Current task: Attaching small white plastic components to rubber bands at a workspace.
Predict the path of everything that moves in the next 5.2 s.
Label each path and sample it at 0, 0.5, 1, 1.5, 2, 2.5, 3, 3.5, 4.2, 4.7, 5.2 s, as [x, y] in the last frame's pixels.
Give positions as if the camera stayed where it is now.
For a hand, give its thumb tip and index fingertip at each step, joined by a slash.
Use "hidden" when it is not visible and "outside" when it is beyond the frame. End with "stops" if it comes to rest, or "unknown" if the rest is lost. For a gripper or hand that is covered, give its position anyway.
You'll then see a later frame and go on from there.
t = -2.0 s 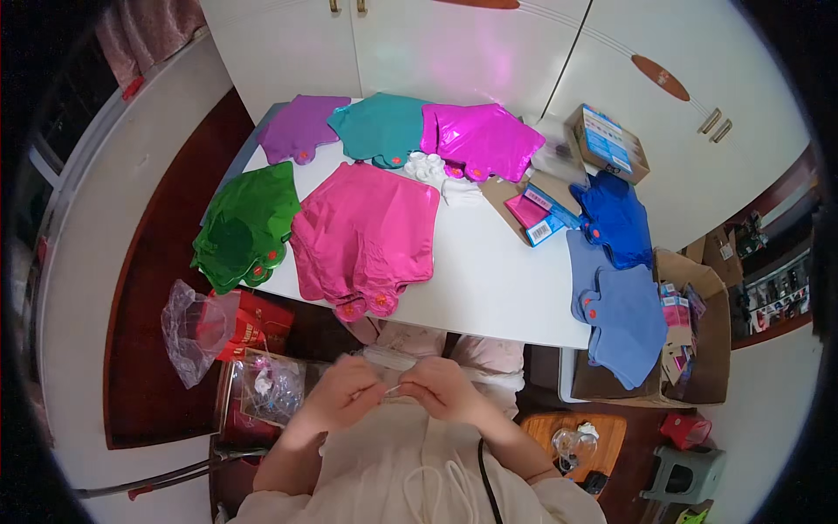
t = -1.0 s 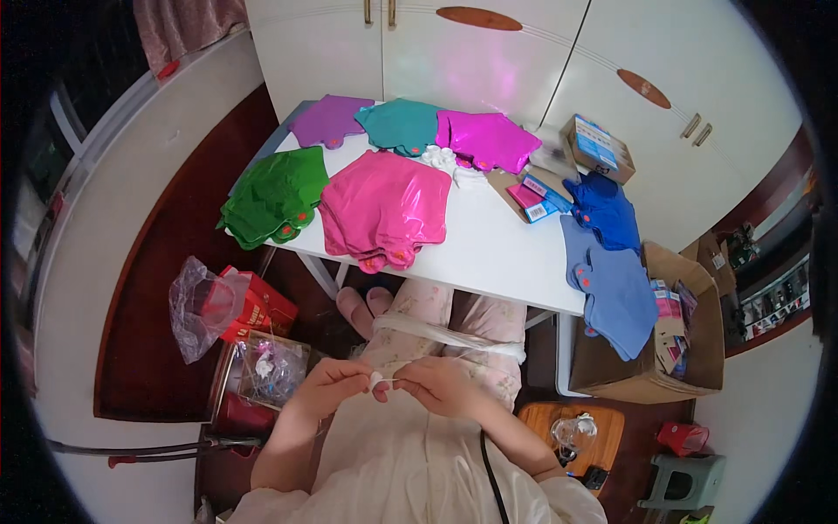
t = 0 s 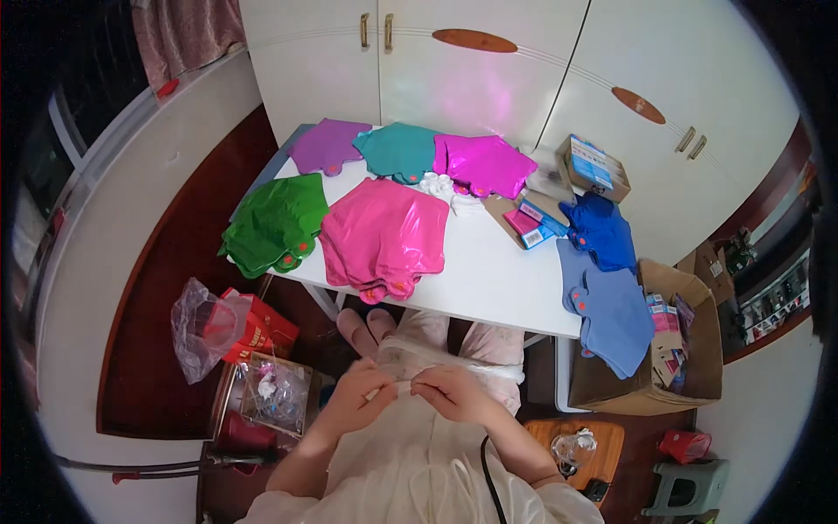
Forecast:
white string coil: [401, 386] [398, 369] [406, 324] [411, 352] [419, 355] [416, 340] [409, 331] [410, 335] [401, 324] [411, 323] [418, 337]
left hand: [388, 392]/[396, 380] [393, 362]/[405, 363] [402, 334]/[412, 331] [408, 352]/[418, 349] [406, 355]/[421, 352] [405, 352]/[419, 345] [404, 353]/[417, 333] [411, 349]/[421, 343] [395, 324]/[407, 328] [404, 326]/[416, 323] [417, 343]/[427, 345]
right hand: [417, 389]/[415, 387] [426, 355]/[422, 357] [414, 359]/[412, 363] [426, 349]/[420, 347] [435, 348]/[431, 345] [427, 360]/[418, 355] [424, 354]/[420, 349] [425, 352]/[422, 343] [443, 333]/[441, 317] [426, 324]/[424, 301] [424, 333]/[417, 320]

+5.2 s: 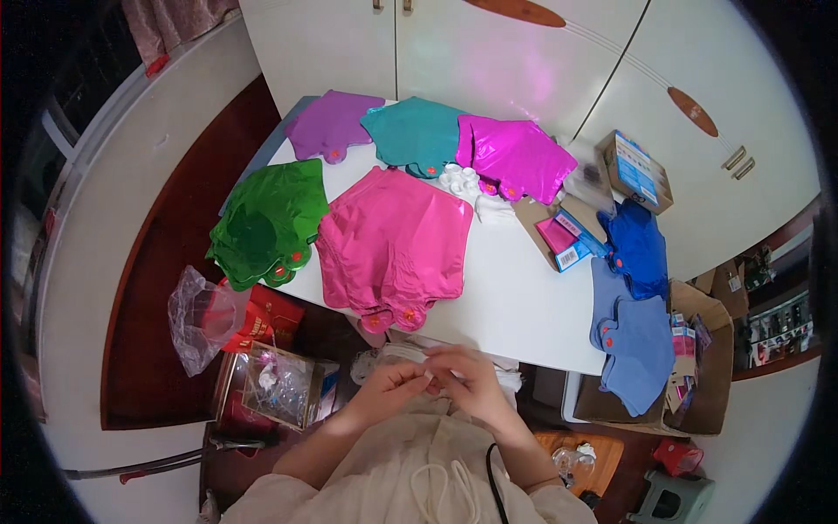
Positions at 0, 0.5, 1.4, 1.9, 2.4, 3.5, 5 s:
white string coil: [428, 376] [426, 390] [423, 372] [473, 168] [469, 173] hidden hidden
long bundle of white strings: [409, 352] [409, 352] [409, 352] [409, 352] [409, 352] [435, 375] [430, 404]
left hand: [426, 381]/[437, 382] [427, 397]/[434, 396] [414, 379]/[408, 371] [382, 376]/[380, 370] [383, 378]/[382, 371] [410, 369]/[414, 350] [424, 412]/[425, 401]
right hand: [435, 373]/[428, 359] [438, 394]/[431, 383] [437, 371]/[432, 363] [481, 173]/[482, 170] [481, 180]/[478, 174] [459, 392]/[457, 381] [441, 402]/[437, 398]

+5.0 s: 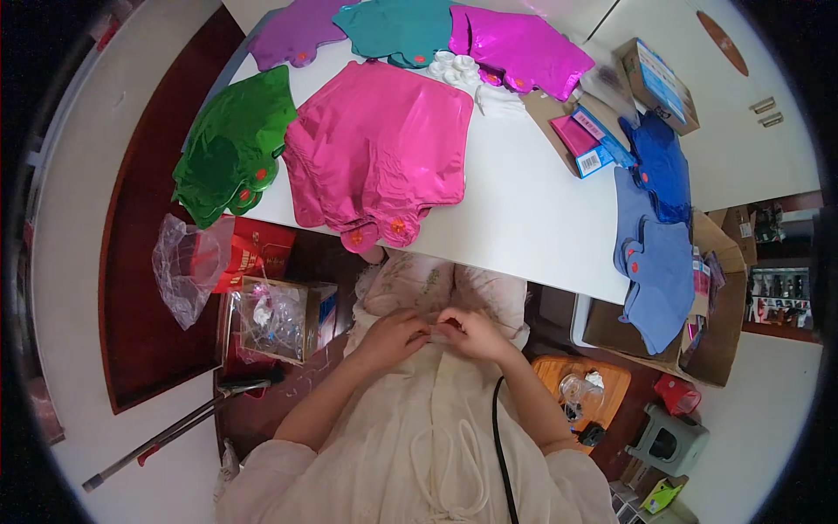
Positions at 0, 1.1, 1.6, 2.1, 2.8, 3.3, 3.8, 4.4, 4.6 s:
white string coil: [433, 333] [433, 332] [431, 330] [383, 288] [398, 331] [372, 341] [375, 289] [395, 376] [414, 320]
left hand: [425, 340]/[425, 327] [423, 339]/[423, 328] [409, 331]/[408, 333] [328, 258]/[324, 235] [335, 360]/[342, 360] [339, 367]/[341, 362] [376, 300]/[383, 294] [383, 390]/[395, 388] [404, 324]/[406, 314]
right hand: [443, 328]/[439, 323] [447, 331]/[446, 327] [434, 337]/[429, 314] [435, 349]/[429, 343] [474, 311]/[459, 312] [446, 315]/[437, 318] [430, 352]/[420, 352] [428, 341]/[422, 338] [433, 358]/[427, 355]

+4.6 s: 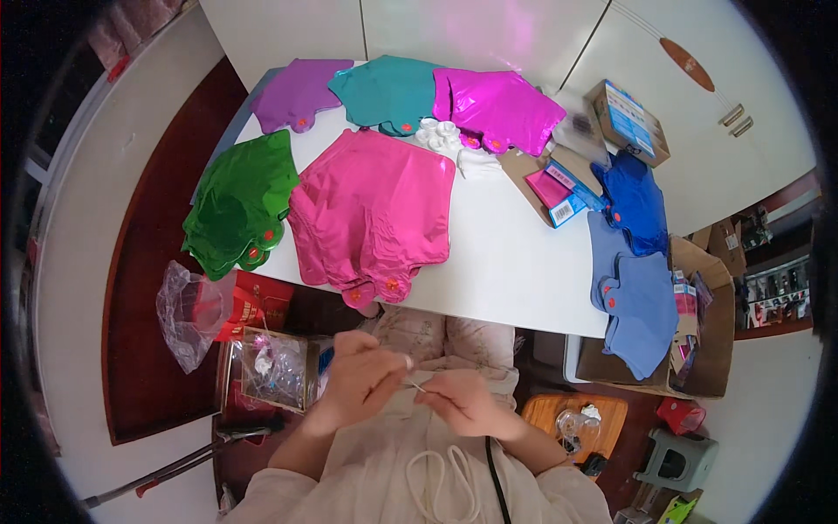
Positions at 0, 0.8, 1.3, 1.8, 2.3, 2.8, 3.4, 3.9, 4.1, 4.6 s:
white string coil: [409, 365] [402, 407] [403, 357] [407, 402] [412, 370] [414, 386] [417, 399] [416, 366] [414, 389] [415, 380]
left hand: [400, 369]/[402, 361] [399, 412]/[407, 404] [398, 371]/[411, 360] [398, 409]/[409, 408] [403, 384]/[412, 377] [405, 401]/[420, 389] [402, 408]/[423, 402] [407, 377]/[421, 367] [403, 402]/[420, 392] [408, 393]/[423, 377]
right hand: [427, 398]/[422, 395] [429, 382]/[424, 372] [419, 408]/[410, 405] [428, 378]/[422, 370] [431, 400]/[421, 395] [428, 379]/[418, 376] [438, 375]/[435, 368] [427, 389]/[425, 382] [427, 375]/[427, 366] [426, 374]/[427, 363]

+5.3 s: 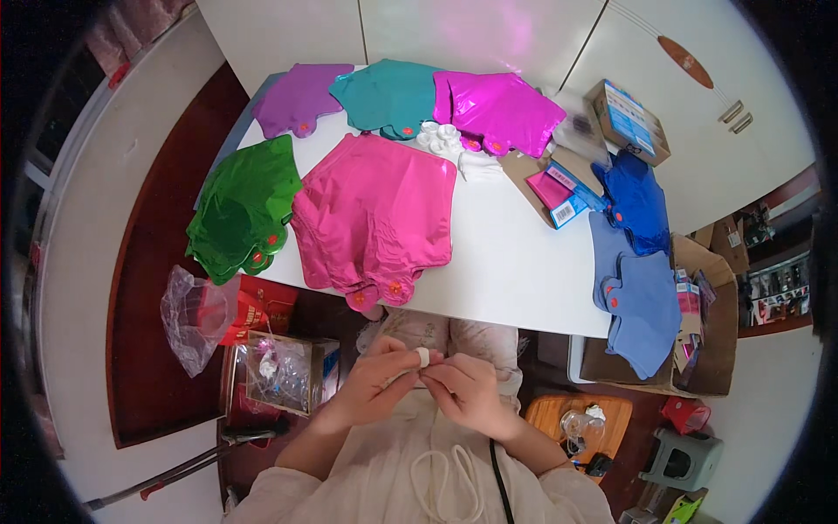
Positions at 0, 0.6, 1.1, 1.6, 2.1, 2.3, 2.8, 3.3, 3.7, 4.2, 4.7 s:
white string coil: [423, 358] [422, 368] [425, 357] [427, 356] [430, 378] [425, 379] [410, 344] [438, 134] [429, 138] hidden hidden
left hand: [417, 378]/[428, 358] [422, 378]/[422, 376] [419, 367]/[433, 363] [422, 369]/[438, 356] [424, 381]/[430, 383] [421, 388]/[423, 381] [405, 350]/[407, 338] [366, 342]/[373, 328] [353, 342]/[360, 334] [373, 359]/[378, 350] [398, 368]/[399, 361]
right hand: [429, 378]/[430, 370] [434, 371]/[436, 363] [440, 358]/[434, 347] [439, 363]/[432, 353] [445, 379]/[430, 364] [435, 379]/[428, 367] [421, 342]/[415, 335] [444, 124]/[446, 129] [436, 131]/[436, 128] [484, 161]/[467, 143] [449, 368]/[445, 364]

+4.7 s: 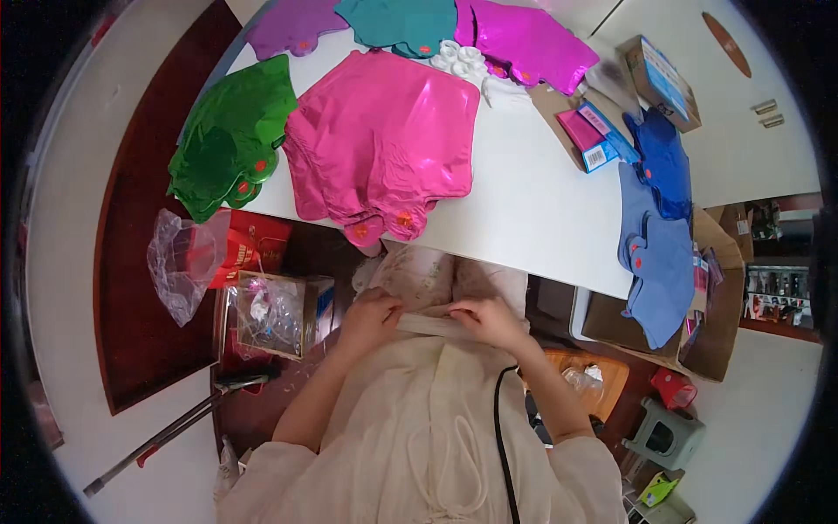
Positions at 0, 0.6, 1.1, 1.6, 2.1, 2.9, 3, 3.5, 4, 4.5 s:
white string coil: hidden hidden [432, 318] [425, 325] [403, 344] hidden outside outside outside outside
long bundle of white strings: [427, 322] [426, 324] [446, 324] stops
left hand: [399, 311]/[400, 304] [409, 325]/[408, 318] [423, 324]/[421, 317] [412, 333]/[409, 326] [318, 371]/[321, 367] unknown
right hand: [456, 314]/[451, 309] [442, 324]/[442, 320] [444, 316]/[442, 314] [441, 324]/[439, 319] [498, 325]/[496, 322] [665, 23]/[644, 40] [624, 20]/[599, 25] [617, 17]/[604, 10] [611, 18]/[585, 16] [580, 17]/[551, 10]

